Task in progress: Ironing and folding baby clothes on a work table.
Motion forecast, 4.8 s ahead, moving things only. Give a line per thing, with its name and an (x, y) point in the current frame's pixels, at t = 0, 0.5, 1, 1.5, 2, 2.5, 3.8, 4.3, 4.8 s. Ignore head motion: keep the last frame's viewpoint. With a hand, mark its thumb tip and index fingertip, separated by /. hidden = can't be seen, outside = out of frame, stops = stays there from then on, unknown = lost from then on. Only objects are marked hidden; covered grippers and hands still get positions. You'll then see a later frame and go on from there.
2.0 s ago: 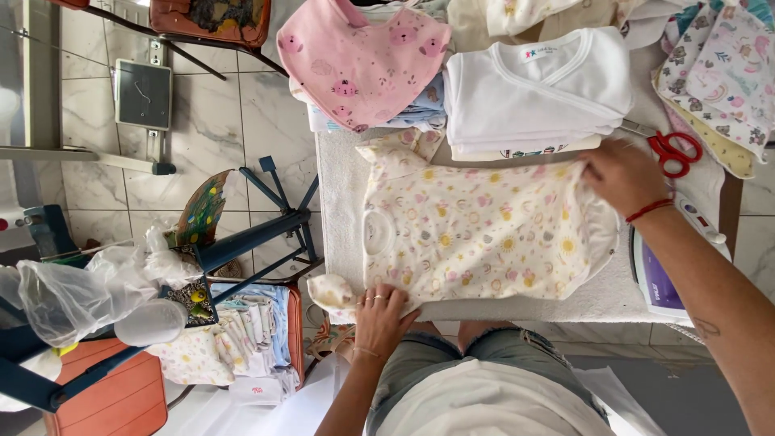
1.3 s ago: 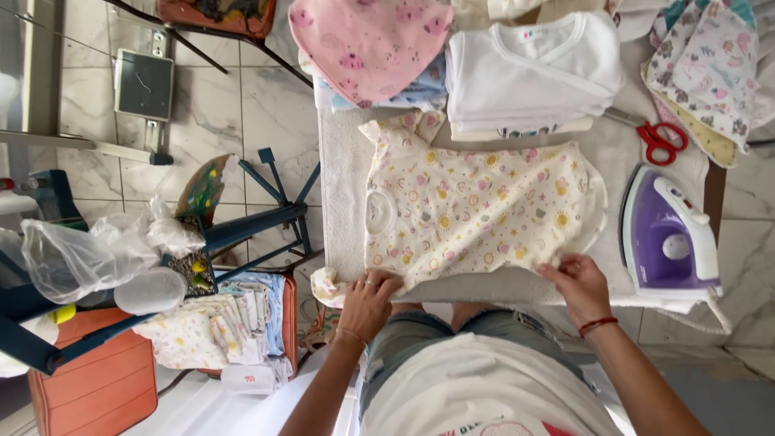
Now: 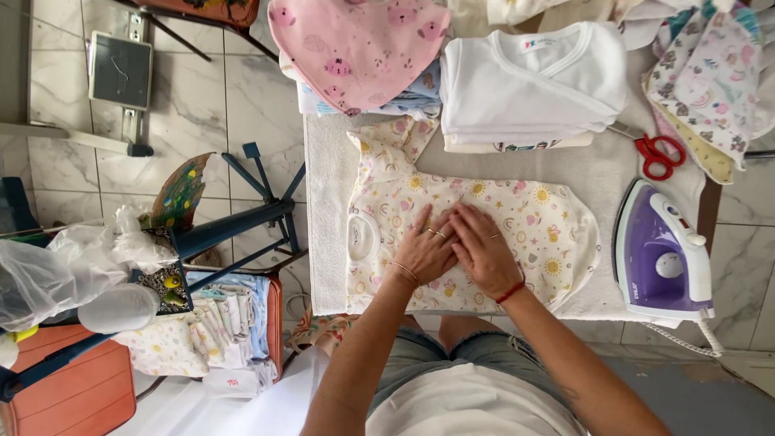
cream patterned baby onesie: (466, 236) (458, 241) (455, 242) (466, 242) (468, 248) (443, 268) (413, 261) (424, 243) (416, 257)
purple and white iron: (661, 254) (661, 254) (661, 254) (661, 254) (661, 255) (545, 256) (492, 260) (380, 288) (497, 228)
left hand: (461, 250)/(468, 228) (453, 254)/(462, 229) (581, 272)/(566, 257) (546, 268)/(559, 255) (495, 290)/(508, 283) (345, 296)/(338, 294) (350, 310)/(341, 316) (340, 313)/(335, 321) (340, 315)/(335, 324)
right hand: (450, 242)/(447, 214) (583, 275)/(573, 263) (590, 295)/(590, 273) (588, 280)/(591, 255) (666, 258)/(723, 248) (533, 269)/(540, 231) (486, 284)/(479, 248) (359, 318)/(341, 290) (481, 236)/(492, 201)

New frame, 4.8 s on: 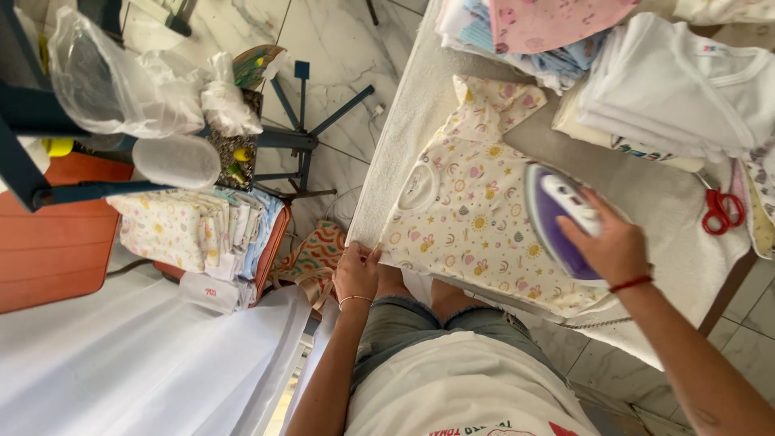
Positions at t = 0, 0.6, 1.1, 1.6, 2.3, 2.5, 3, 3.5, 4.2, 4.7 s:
cream patterned baby onesie: (490, 218) (488, 225) (495, 221) (507, 220) (511, 212) (528, 208) (541, 213) (530, 223) (537, 223) (528, 208)
purple and white iron: (567, 220) (514, 200) (534, 219) (557, 226) (589, 248) (501, 246) (522, 262) (557, 294) (479, 247) (561, 241)
left hand: (376, 253)/(368, 260) (379, 252)/(369, 259) (382, 253)/(372, 260) (386, 243)/(373, 241) (464, 115)/(449, 105) (464, 116)/(452, 105) (468, 118)/(454, 103) (457, 123)/(444, 109) (457, 121)/(445, 109) (449, 121)/(441, 112)
right hand: (564, 218)/(583, 189) (508, 207)/(521, 172) (525, 224)/(541, 190) (546, 215)/(574, 193) (608, 229)/(632, 227) (491, 265)/(508, 229) (506, 289)/(497, 249) (543, 320)/(533, 281) (457, 265)/(456, 221) (542, 266)/(527, 231)

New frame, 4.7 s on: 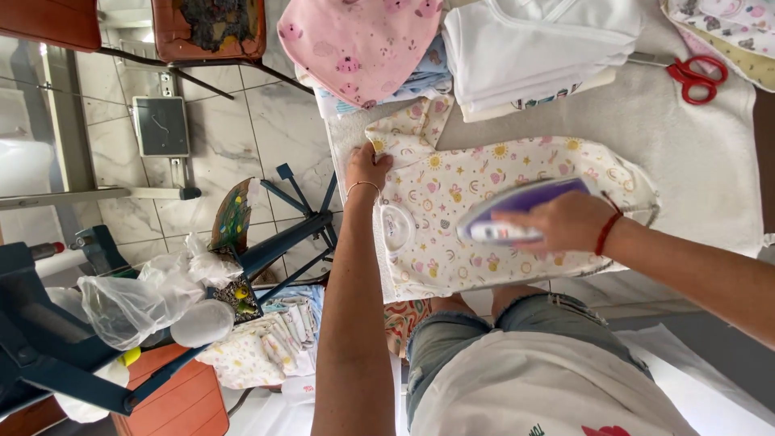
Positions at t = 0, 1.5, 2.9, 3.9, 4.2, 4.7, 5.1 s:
cream patterned baby onesie: (490, 194) (492, 222) (526, 264) (488, 236) stops
purple and white iron: (523, 213) (636, 223) (737, 190) (600, 192) (516, 198) (537, 190) (691, 189)
left hand: (389, 159)/(379, 155) (392, 149)/(381, 160) (531, 328)/(500, 263) (452, 178)/(431, 188) (439, 180)/(421, 177) (434, 178)/(418, 177) (460, 198)/(436, 203)
right hand: (520, 244)/(488, 222) (629, 199)/(655, 172) (642, 258)/(671, 242) (595, 194)/(597, 162) (504, 215)/(495, 187) (516, 187)/(530, 159) (689, 164)/(712, 149)

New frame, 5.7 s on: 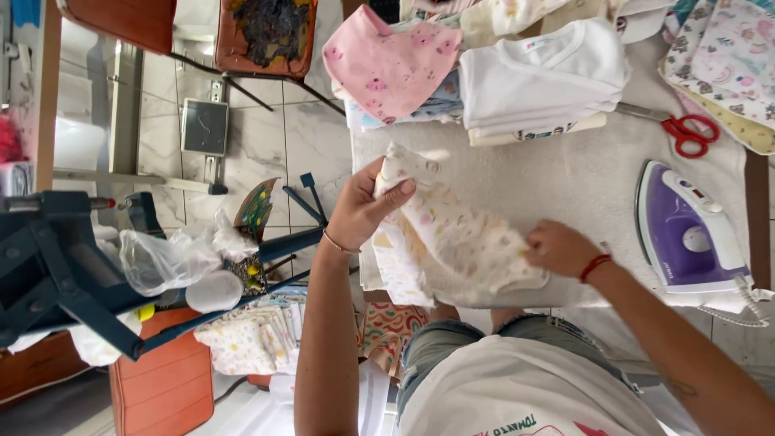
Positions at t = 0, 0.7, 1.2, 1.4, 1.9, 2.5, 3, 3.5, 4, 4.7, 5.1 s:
cream patterned baby onesie: (451, 236) (575, 219) (603, 187) (563, 196) (551, 198) (553, 184) (553, 196) stops
purple and white iron: (688, 230) (688, 230) (688, 230) (688, 230) (667, 230) (522, 266) (403, 210) (371, 219) (354, 249) (355, 234) (426, 204)
left hand: (411, 185)/(408, 186) (590, 184)/(592, 162) (453, 245)/(443, 247) (414, 223)/(407, 231) (356, 243)/(360, 253) (374, 252)/(360, 254) (370, 258)/(361, 264) (365, 268)/(357, 274) (367, 279)/(354, 283) stops
right hand: (525, 251)/(538, 254) (558, 219)/(605, 132) (683, 126)/(708, 110) (676, 151)/(702, 122) (677, 228)/(716, 208) (534, 270)/(533, 228) (419, 229)/(400, 210) (392, 235)/(378, 209) (349, 249)/(356, 220) (349, 238)/(357, 211) (432, 184)/(457, 174)

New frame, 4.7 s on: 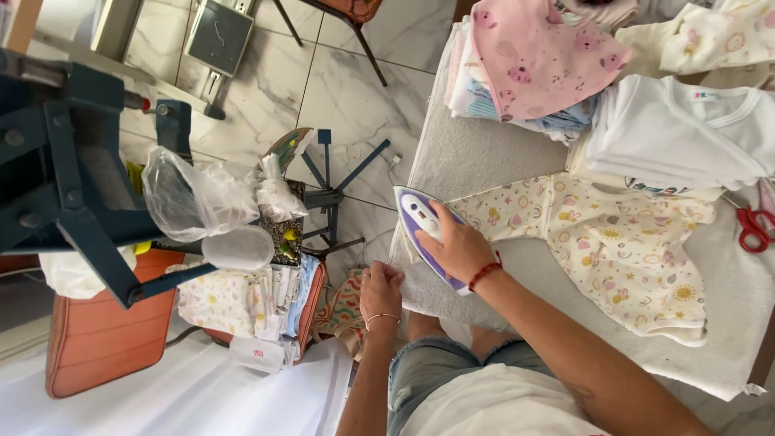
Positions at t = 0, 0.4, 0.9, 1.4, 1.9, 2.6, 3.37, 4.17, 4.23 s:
cream patterned baby onesie: (612, 242) (612, 242) (612, 242) (612, 242) (612, 242) (612, 242) (621, 251) (588, 361) (564, 343)
purple and white iron: (436, 236) (520, 226) (526, 216) (525, 216) (470, 232) (484, 273) outside (751, 354) (751, 354)
left hand: (402, 274)/(389, 275) (404, 275)/(390, 277) (405, 275)/(391, 276) (404, 276)/(391, 276) (405, 275)/(391, 275) (407, 276)/(394, 275) (608, 234)/(590, 237) unknown
right hand: (420, 235)/(430, 206) (528, 205)/(550, 200) (533, 190)/(555, 183) (533, 192)/(550, 183) (467, 215)/(487, 193) (472, 283)/(461, 240) outside (773, 357)/outside outside

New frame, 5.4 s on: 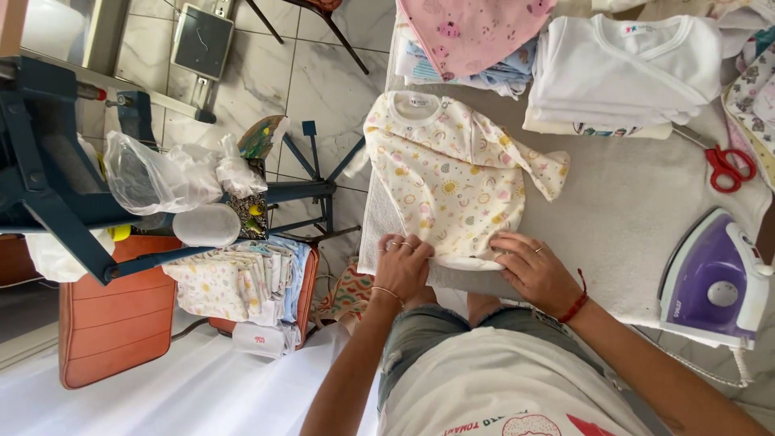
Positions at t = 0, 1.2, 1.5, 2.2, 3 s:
left hand: (425, 259)/(428, 257) (462, 269)/(453, 259) (462, 268)/(451, 263) (464, 274)/(454, 270) (449, 271)/(442, 269)
right hand: (492, 269)/(493, 263) (475, 259)/(473, 256) (472, 256)/(475, 254) (468, 271)/(462, 269) (459, 270)/(460, 265)

